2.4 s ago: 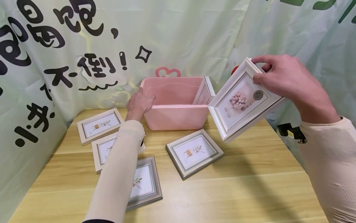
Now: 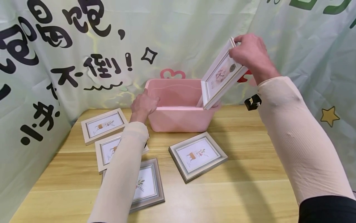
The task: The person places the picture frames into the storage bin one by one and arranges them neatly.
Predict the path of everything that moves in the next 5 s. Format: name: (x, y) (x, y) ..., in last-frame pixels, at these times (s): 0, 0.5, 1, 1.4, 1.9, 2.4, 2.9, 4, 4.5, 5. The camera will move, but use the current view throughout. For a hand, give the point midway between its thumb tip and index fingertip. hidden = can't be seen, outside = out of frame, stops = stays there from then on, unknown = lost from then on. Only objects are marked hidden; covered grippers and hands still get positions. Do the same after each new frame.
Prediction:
white picture frames with pink flower print: (222, 74) (221, 76) (219, 77) (216, 81) (210, 87) (208, 91) (205, 95) (201, 98) (199, 99) (198, 100)

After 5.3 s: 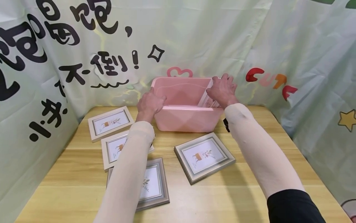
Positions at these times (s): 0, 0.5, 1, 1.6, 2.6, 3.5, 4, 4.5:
right hand: (215, 84) (211, 82) (210, 91) (216, 108) (215, 132) (211, 140) (208, 145) (209, 147)

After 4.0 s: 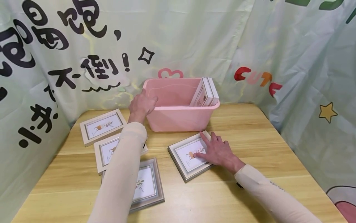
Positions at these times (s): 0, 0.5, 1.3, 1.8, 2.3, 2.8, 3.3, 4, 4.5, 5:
beige and gray picture frames stacked together: (197, 155) (198, 155) (197, 155) (199, 152) (205, 149) (211, 147) (218, 144) (225, 141) (231, 139) (234, 138)
right hand: (200, 143) (201, 145) (202, 145) (203, 142) (209, 139) (215, 135) (223, 132) (233, 128) (238, 126) (235, 122)

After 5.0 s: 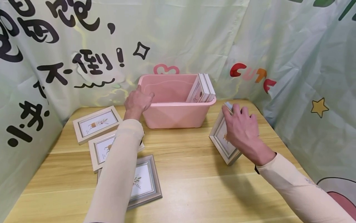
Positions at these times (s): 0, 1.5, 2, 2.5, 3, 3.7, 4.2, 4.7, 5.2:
beige and gray picture frames stacked together: (230, 134) (227, 128) (226, 119) (226, 105) (223, 91) (215, 83) (214, 79) (210, 72) (208, 70)
right hand: (231, 118) (232, 100) (236, 88) (240, 72) (239, 58) (233, 53) (231, 49) (226, 43) (225, 39)

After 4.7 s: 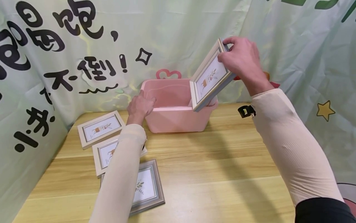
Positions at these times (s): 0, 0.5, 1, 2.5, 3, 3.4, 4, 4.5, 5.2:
beige and gray picture frames stacked together: (211, 76) (209, 74) (210, 72) (201, 86) (198, 90) (197, 92) (195, 96) (193, 96) (191, 98)
right hand: (227, 47) (225, 43) (226, 42) (210, 65) (207, 71) (206, 76) (202, 81) (202, 83) (201, 85)

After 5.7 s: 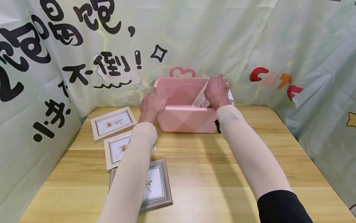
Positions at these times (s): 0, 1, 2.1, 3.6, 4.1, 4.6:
left hand: (163, 91) (163, 90) (163, 90) (161, 94) (162, 110) (164, 121)
right hand: (215, 84) (212, 87) (222, 93) (227, 101) stops

